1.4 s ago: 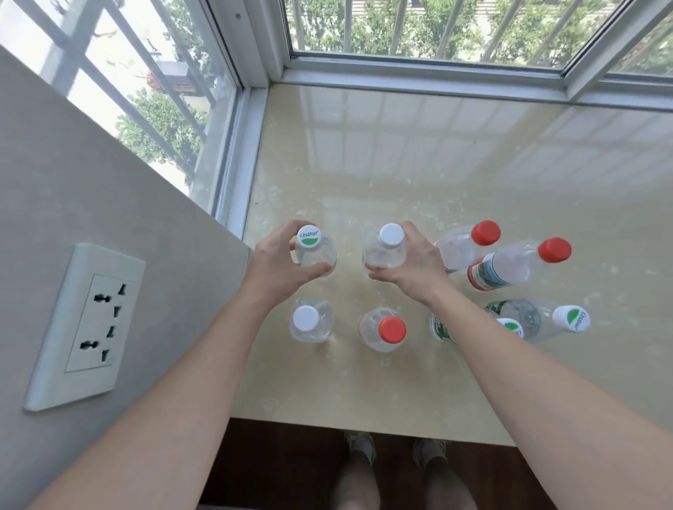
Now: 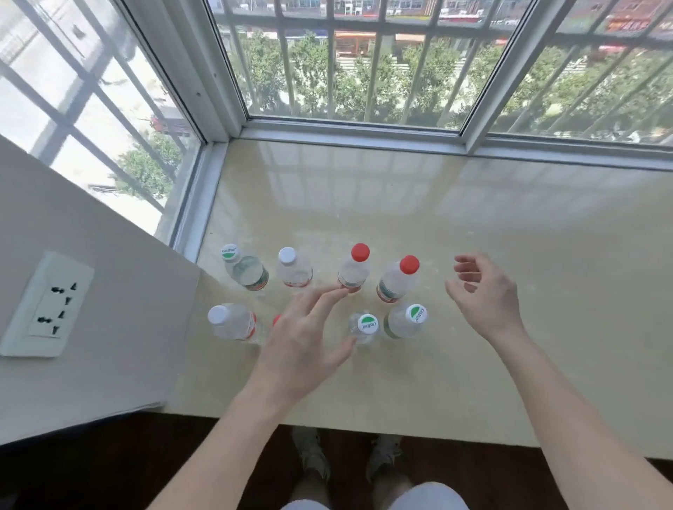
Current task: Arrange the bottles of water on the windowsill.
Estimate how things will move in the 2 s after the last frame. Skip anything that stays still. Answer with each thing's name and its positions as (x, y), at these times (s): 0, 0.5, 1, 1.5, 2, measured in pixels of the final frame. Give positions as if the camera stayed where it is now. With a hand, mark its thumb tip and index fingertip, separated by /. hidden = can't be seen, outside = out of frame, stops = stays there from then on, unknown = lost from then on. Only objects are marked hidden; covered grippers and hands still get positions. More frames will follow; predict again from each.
left hand: (353, 339)/(348, 292) (385, 344)/(363, 307) (366, 347)/(357, 314) (367, 349)/(356, 313) (363, 344)/(353, 310)
right hand: (448, 285)/(454, 265) (392, 299)/(399, 268) (391, 294)/(398, 269) (430, 332)/(428, 294) (388, 346)/(396, 316)

